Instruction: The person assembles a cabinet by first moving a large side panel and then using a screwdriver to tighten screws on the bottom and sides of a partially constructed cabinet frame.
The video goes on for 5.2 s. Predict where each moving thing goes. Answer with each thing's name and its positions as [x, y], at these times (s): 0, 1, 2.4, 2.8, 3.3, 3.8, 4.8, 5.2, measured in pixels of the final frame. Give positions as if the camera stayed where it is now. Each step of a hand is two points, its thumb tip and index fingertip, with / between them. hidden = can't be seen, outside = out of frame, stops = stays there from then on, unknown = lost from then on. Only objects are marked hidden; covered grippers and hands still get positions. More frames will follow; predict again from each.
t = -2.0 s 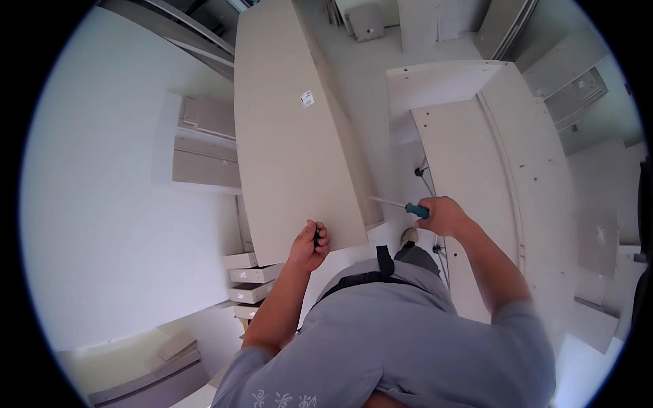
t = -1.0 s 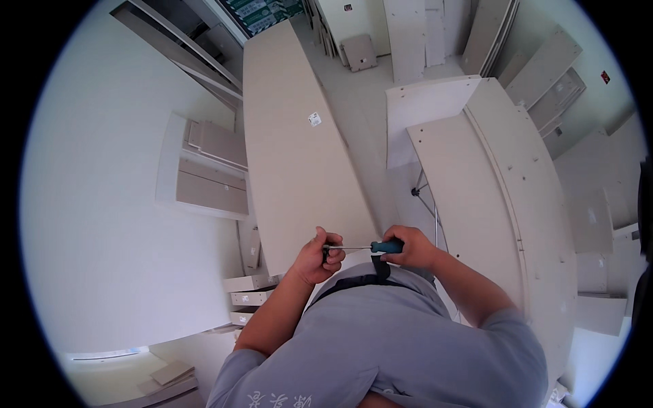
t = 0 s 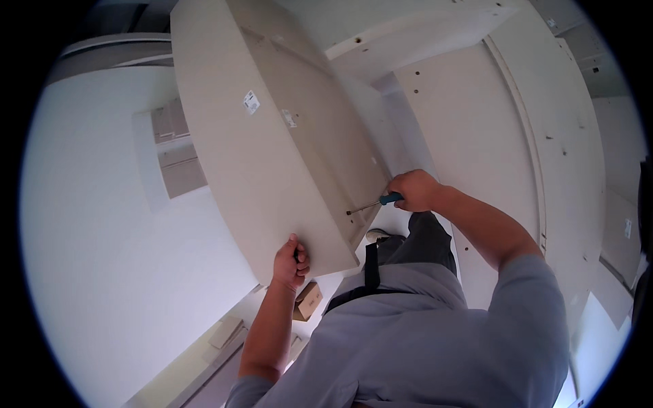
teal-handled screwdriver: [381, 201] [380, 199] [385, 236] [338, 271] [347, 269] [403, 214] [367, 214] [371, 212]
handful of black cam lock fasteners: [296, 255] [300, 256] [296, 258] [293, 277] [299, 290] [294, 251] [292, 254] [297, 250]
left hand: [291, 234]/[299, 248] [297, 233]/[302, 247] [281, 239]/[299, 238] [272, 259]/[301, 255] [274, 275]/[305, 260] [283, 233]/[294, 242] [282, 229]/[291, 248] [288, 224]/[296, 243]
right hand: [399, 205]/[395, 194] [390, 200]/[398, 192] [399, 256]/[407, 244] [353, 287]/[361, 276] [361, 281]/[366, 268] [417, 224]/[413, 208] [381, 218]/[387, 212] [387, 223]/[393, 213]

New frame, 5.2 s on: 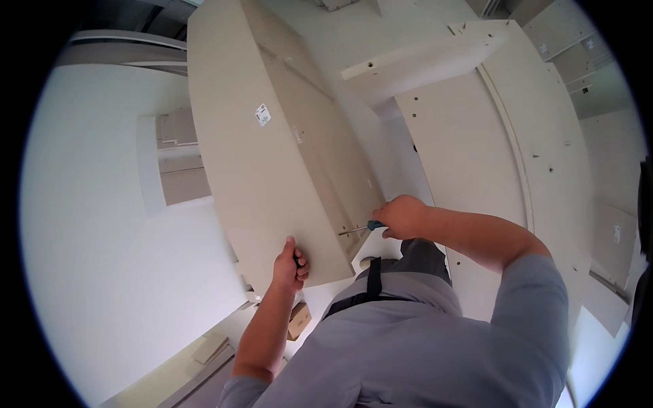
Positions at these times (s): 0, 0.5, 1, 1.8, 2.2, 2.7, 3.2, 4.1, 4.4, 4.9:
teal-handled screwdriver: [368, 226] [376, 226] [395, 218] [373, 229] [353, 239] [289, 236] [304, 236] [328, 238] [321, 238] [320, 200]
long beige cabinet frame: [270, 128] [270, 128] [270, 128] [264, 127] [266, 135] [254, 136] [238, 118] stops
handful of black cam lock fasteners: [296, 261] [300, 259] [291, 265] [287, 283] [257, 271] [227, 258] [249, 288] [287, 263] [281, 254] [275, 247]
left hand: [289, 236]/[296, 254] [292, 234]/[301, 252] [277, 246]/[288, 259] [279, 277]/[294, 282] [266, 270]/[279, 279] [219, 254]/[228, 261] [236, 278]/[245, 276] [269, 247]/[282, 243] [259, 237]/[270, 231] [256, 230]/[270, 222]
right hand: [384, 237]/[390, 228] [392, 239]/[395, 231] [403, 229]/[405, 220] [362, 243]/[377, 236] [345, 250]/[356, 248] [286, 254]/[294, 247] [313, 252]/[312, 234] [353, 245]/[336, 229] [346, 249]/[334, 232] [338, 214]/[330, 195]

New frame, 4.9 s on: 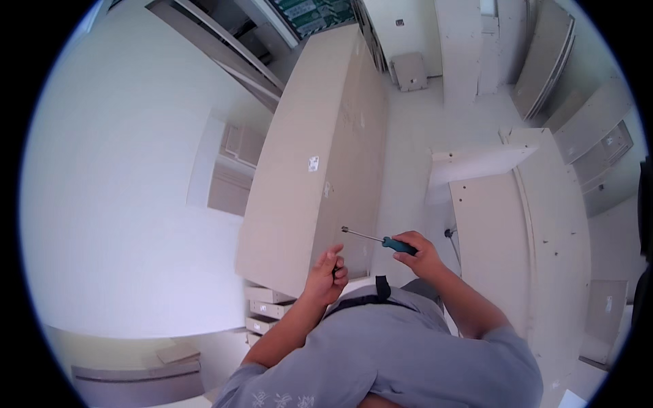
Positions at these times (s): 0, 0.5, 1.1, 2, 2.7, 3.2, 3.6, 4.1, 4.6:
teal-handled screwdriver: [385, 242] [378, 209] [361, 201] [358, 201] [370, 217] [347, 230] [327, 257] [332, 252] [349, 222]
handful of black cam lock fasteners: [335, 270] [285, 256] [291, 262] [291, 260] [287, 260] [291, 258] [288, 270] [294, 267] [306, 232]
left hand: [325, 250]/[337, 248] [281, 245]/[286, 246] [287, 251]/[292, 254] [288, 250]/[293, 253] [283, 250]/[287, 248] [284, 245]/[290, 248] [284, 256]/[286, 259] [291, 251]/[295, 257] [294, 214]/[309, 223]
right hand: [395, 256]/[394, 239] [388, 219]/[387, 207] [372, 207]/[367, 198] [369, 204]/[367, 200] [379, 231]/[381, 224] [359, 243]/[358, 232] [342, 266]/[340, 256] [348, 258]/[345, 246] [362, 233]/[361, 219]

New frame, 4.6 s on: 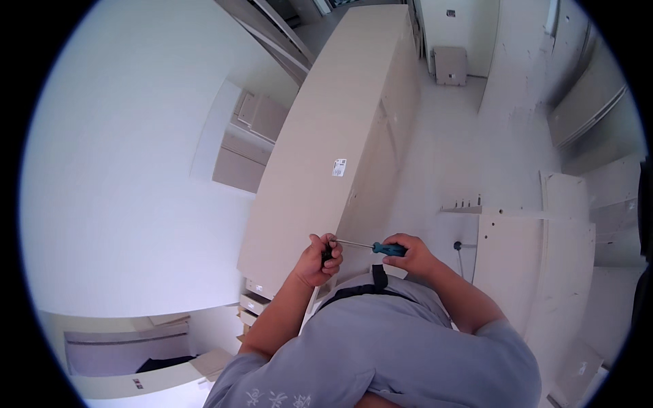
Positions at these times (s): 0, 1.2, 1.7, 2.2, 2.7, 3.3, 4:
teal-handled screwdriver: [373, 247] [374, 205] [369, 198] [374, 205] [370, 214] [379, 254] [352, 267]
handful of black cam lock fasteners: [326, 254] [302, 255] [305, 255] [306, 253] [308, 253] [313, 266] [308, 272]
left hand: [315, 232]/[330, 243] [300, 238]/[305, 248] [304, 238]/[307, 249] [307, 236]/[309, 247] [307, 234]/[311, 245] [309, 248]/[319, 252] [309, 258]/[316, 257]
right hand: [386, 262]/[386, 245] [385, 216]/[382, 205] [380, 212]/[379, 207] [383, 215]/[382, 209] [372, 231]/[378, 229] [383, 272]/[390, 263] [363, 280]/[368, 271]

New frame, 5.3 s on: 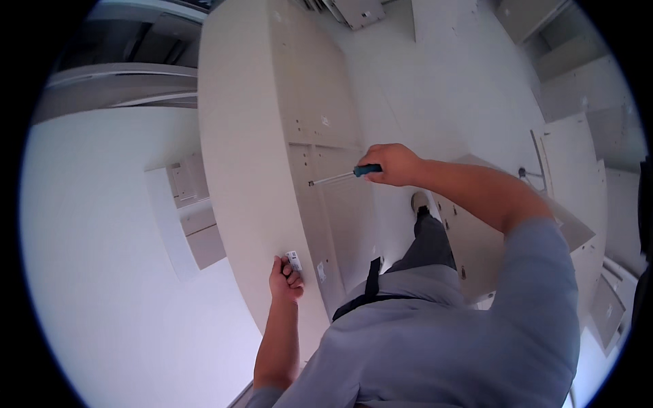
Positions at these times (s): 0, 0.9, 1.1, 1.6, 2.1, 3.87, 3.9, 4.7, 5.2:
teal-handled screwdriver: [355, 171] [328, 166] [329, 161] [332, 158] [319, 273] [346, 157] [346, 157] [338, 153] [348, 162]
handful of black cam lock fasteners: [285, 271] [287, 272] [290, 270] [291, 261] [294, 304] [287, 264] stops
left hand: [274, 258]/[282, 262] [277, 259]/[286, 263] [280, 257]/[289, 260] [279, 248]/[289, 248] [281, 295]/[288, 294] [274, 250]/[286, 251] stops
right hand: [367, 180]/[360, 169] [334, 168]/[337, 169] [337, 163]/[342, 158] [333, 154]/[345, 153] [323, 280]/[336, 264] [350, 161]/[353, 156] [350, 161]/[353, 156] [341, 160]/[350, 153] [342, 163]/[356, 170]

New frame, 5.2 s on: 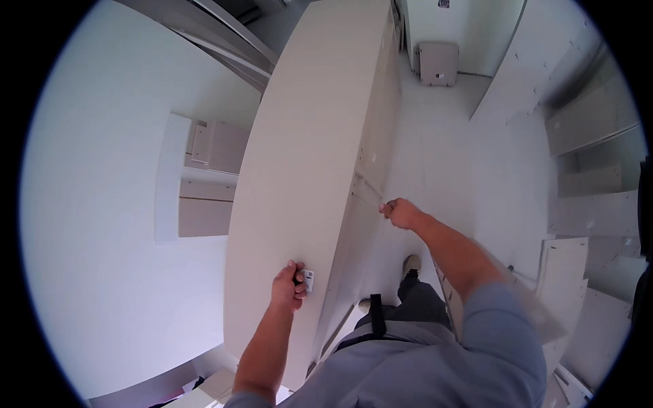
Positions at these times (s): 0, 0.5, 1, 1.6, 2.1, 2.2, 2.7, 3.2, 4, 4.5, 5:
teal-handled screwdriver: [386, 207] [400, 231] [321, 301] [345, 286] [396, 203] [393, 199] [381, 191] [379, 194] [397, 220] [318, 307] [314, 308]
handful of black cam lock fasteners: [297, 278] [294, 278] [282, 313] [299, 298] [285, 280] [285, 278] [282, 281] [286, 279] [282, 276] [275, 307] [279, 313]
left hand: [291, 261]/[300, 267] [287, 261]/[297, 262] [273, 300]/[281, 300] [293, 283]/[301, 281] [283, 257]/[292, 270] [282, 256]/[289, 270] [282, 258]/[289, 272] [284, 259]/[290, 273] [279, 265]/[283, 264] [267, 299]/[271, 296] [278, 301]/[276, 296]
right hand: [381, 206]/[389, 217] [397, 234]/[413, 235] [323, 309]/[340, 298] [357, 299]/[361, 281] [401, 213]/[400, 204] [397, 207]/[398, 200] [386, 198]/[389, 195] [382, 196]/[393, 198] [396, 219]/[410, 220] [318, 310]/[339, 301] [314, 313]/[336, 305]

